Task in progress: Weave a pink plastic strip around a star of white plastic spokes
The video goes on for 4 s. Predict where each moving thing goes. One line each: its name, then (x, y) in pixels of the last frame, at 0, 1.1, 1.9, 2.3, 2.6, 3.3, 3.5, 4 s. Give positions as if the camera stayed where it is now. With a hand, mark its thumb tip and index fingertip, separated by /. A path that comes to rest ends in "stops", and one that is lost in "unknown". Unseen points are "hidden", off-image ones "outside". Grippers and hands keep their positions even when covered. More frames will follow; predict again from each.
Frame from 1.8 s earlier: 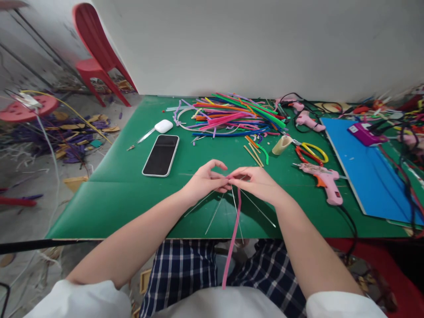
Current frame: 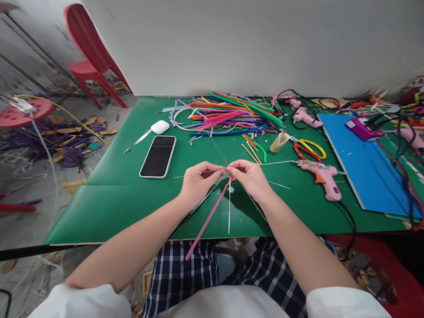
pink strip: (209, 218) (213, 212) (211, 209) (214, 207) (213, 207) (237, 241) (233, 236) (232, 234)
star of white plastic spokes: (229, 170) (233, 166) (235, 164) (237, 162) (237, 162) (227, 179) (225, 176) (225, 175)
left hand: (225, 172)/(223, 171) (230, 177)/(228, 167) (225, 175)/(228, 171) (235, 179)/(236, 182) (236, 181)/(236, 182) (227, 179)/(228, 178) (225, 175)/(227, 175) (223, 175)/(227, 173)
right hand: (227, 168)/(228, 169) (232, 163)/(231, 165) (233, 161)/(233, 163) (235, 159)/(235, 162) (235, 159)/(235, 162) (220, 183)/(225, 186) (221, 180)/(221, 180) (221, 180)/(219, 181)

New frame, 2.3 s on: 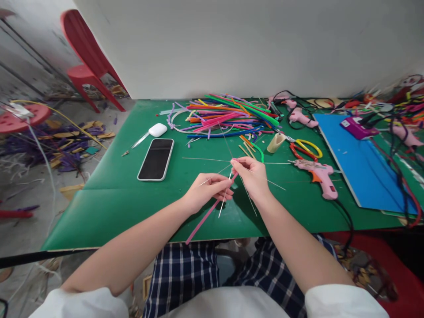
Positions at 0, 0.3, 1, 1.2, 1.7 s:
pink strip: (212, 208) (211, 209) (235, 242) (231, 236) (230, 235)
star of white plastic spokes: (234, 163) (234, 163) (224, 181) (222, 177) (222, 177)
left hand: (232, 180)/(233, 183) (233, 183)/(233, 184) (224, 181)/(225, 179) (222, 177)/(224, 176) (221, 177)/(224, 175)
right hand: (232, 160)/(232, 163) (232, 160)/(232, 163) (218, 185)/(222, 188) (218, 181)/(219, 181) (218, 181)/(217, 183)

